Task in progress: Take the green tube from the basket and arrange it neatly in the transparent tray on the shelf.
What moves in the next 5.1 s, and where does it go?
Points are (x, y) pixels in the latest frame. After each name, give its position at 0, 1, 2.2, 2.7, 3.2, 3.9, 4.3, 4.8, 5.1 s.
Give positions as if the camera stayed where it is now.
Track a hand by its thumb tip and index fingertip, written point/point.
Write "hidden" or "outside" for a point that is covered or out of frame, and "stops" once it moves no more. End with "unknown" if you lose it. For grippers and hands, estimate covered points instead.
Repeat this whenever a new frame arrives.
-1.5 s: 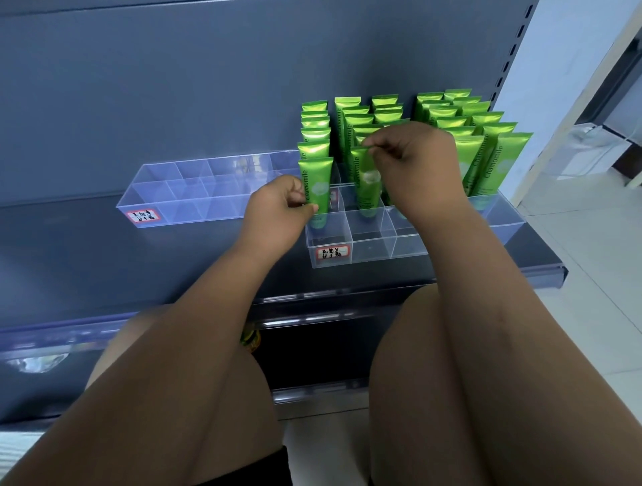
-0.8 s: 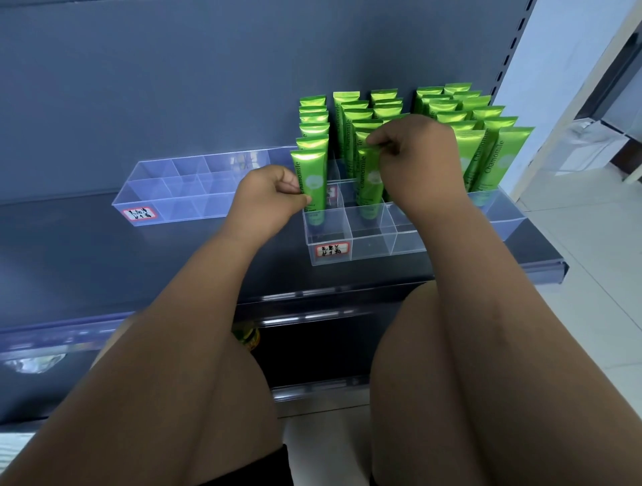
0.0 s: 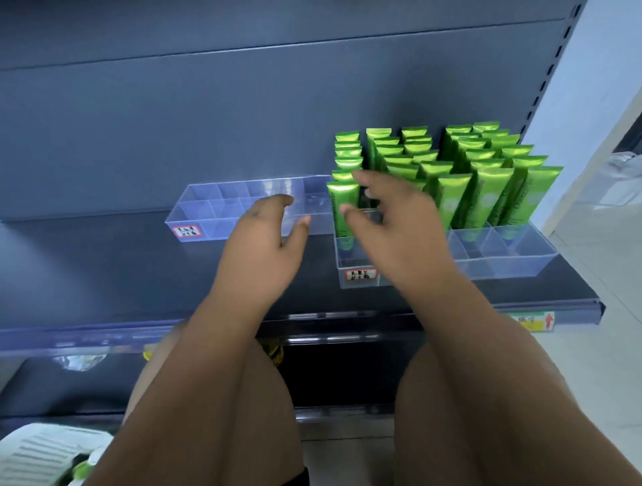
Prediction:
green tube with black cap: hidden hidden (61, 469) (57, 484) outside outside outside outside outside
left hand: (303, 218)/(291, 202) outside outside outside outside outside outside outside outside
right hand: (347, 205)/(354, 172) outside (71, 463)/(76, 464) (74, 466)/(74, 471) outside outside/(59, 476) outside outside outside

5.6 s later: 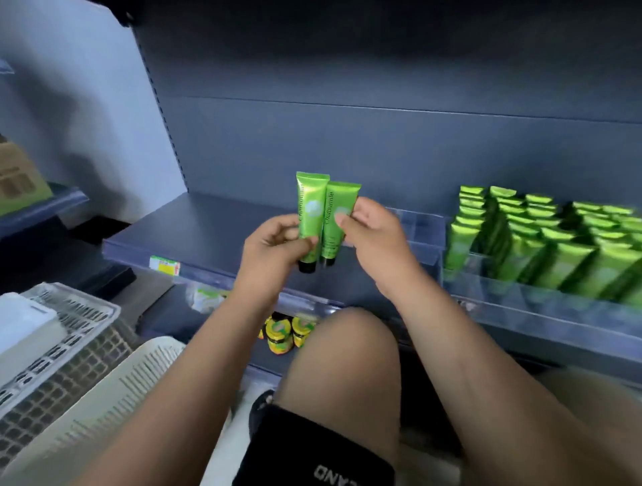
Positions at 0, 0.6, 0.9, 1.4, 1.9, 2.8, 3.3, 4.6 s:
green tube with black cap: (311, 218) (480, 234) (484, 239) (488, 259) (476, 268) (477, 266) (476, 266) hidden
green tube with black cap: (337, 220) (545, 253) (559, 251) (542, 272) (529, 279) (535, 278) (533, 278) hidden
left hand: (315, 244)/(313, 227) (456, 252)/(453, 239) (461, 258)/(454, 245) (459, 273)/(454, 263) (452, 280)/(439, 275) (451, 277)/(444, 269) (451, 277)/(444, 270) (104, 445)/(78, 448)
right hand: (338, 216)/(331, 215) (518, 247)/(552, 274) (538, 248)/(556, 273) (525, 268)/(542, 278) (520, 272)/(532, 279) (526, 269)/(540, 266) (527, 273)/(538, 265) (131, 397)/(142, 391)

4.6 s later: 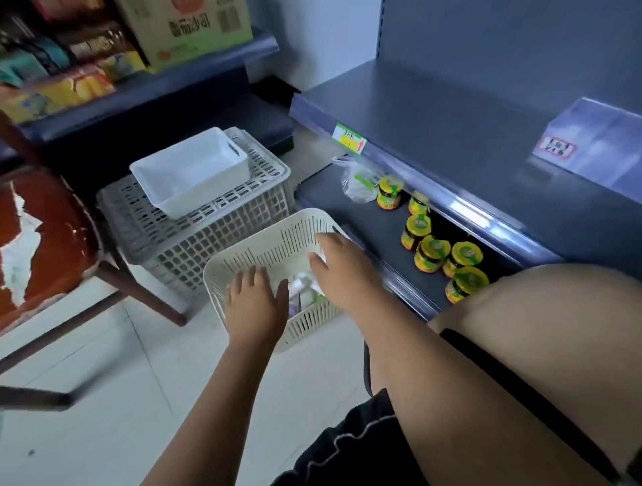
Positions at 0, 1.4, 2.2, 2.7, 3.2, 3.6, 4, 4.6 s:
green tube with black cap: hidden hidden (263, 265) (252, 210) (314, 129) (500, 82) outside outside
green tube with black cap: hidden hidden (297, 253) (301, 199) (362, 126) (555, 82) outside hidden
left hand: (283, 281)/(262, 273) (314, 321)/(308, 326) (268, 289)/(270, 289) (269, 242)/(260, 233) (327, 174)/(321, 163) (495, 138)/(475, 130) outside outside
right hand: (313, 255)/(319, 253) (327, 296)/(331, 297) (307, 247)/(310, 242) (315, 208)/(313, 210) (347, 158)/(346, 143) (523, 135)/(535, 114) outside unknown

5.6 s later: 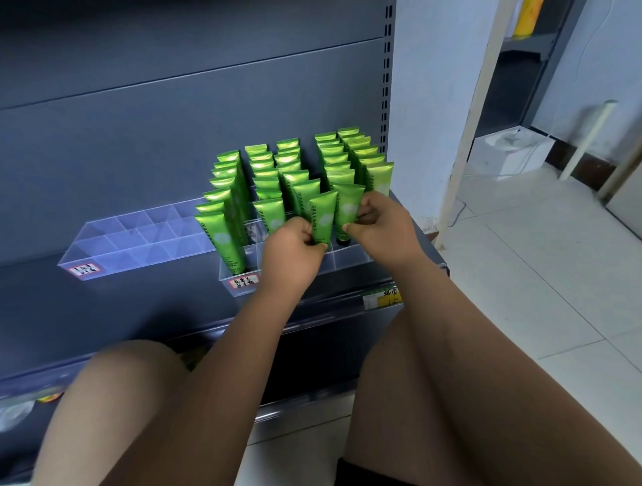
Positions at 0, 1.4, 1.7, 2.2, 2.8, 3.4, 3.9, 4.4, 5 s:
green tube with black cap: (379, 179) (379, 179) (379, 179) (379, 179) (379, 179) (379, 179) (378, 190) (381, 176) (388, 190)
left hand: (320, 246)/(312, 241) (309, 218)/(291, 195) (310, 218)/(294, 196) (305, 202)/(306, 185) (298, 201)/(308, 186) (298, 201)/(307, 184) (304, 202)/(298, 198) (356, 162)/(351, 152) (379, 159)/(380, 155)
right hand: (347, 227)/(358, 215) (350, 227)/(354, 214) (349, 226)/(353, 211) (348, 222)/(353, 206) (348, 217)/(355, 203) (394, 219)/(378, 200) (393, 174)/(395, 162) (402, 157)/(401, 154) (407, 166)/(405, 161)

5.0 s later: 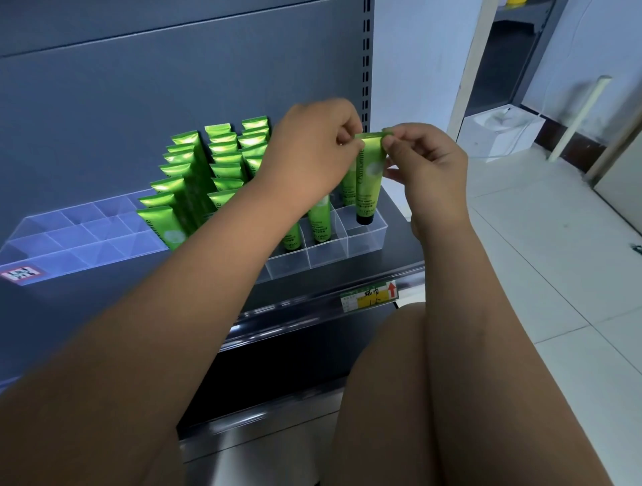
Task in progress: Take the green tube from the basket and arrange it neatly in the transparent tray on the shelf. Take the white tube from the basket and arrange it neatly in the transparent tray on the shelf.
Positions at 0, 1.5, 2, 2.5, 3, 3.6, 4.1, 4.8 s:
green tube with black cap: (368, 176) (362, 199) stops
left hand: (355, 140)/(356, 135) (333, 146)/(323, 139) (198, 232)/(169, 202) outside outside outside outside outside
right hand: (389, 148)/(386, 141) (377, 170)/(388, 139) (247, 213)/(264, 172) outside outside outside outside outside

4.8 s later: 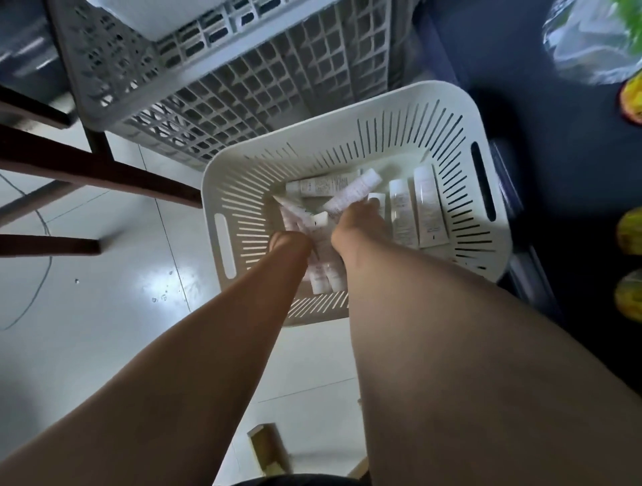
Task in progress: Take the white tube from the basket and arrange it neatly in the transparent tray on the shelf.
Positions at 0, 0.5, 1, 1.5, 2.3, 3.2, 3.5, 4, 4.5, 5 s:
white tube with purple label: hidden (302, 226) (294, 209) hidden hidden hidden hidden hidden hidden hidden
white tube with purple label: (343, 268) (347, 280) (384, 205) hidden hidden hidden hidden hidden hidden hidden
left hand: (310, 243)/(298, 239) (304, 236)/(298, 246) (296, 217)/(305, 214) unknown
right hand: (348, 233)/(365, 208) (359, 267)/(368, 270) (391, 247)/(393, 234) unknown

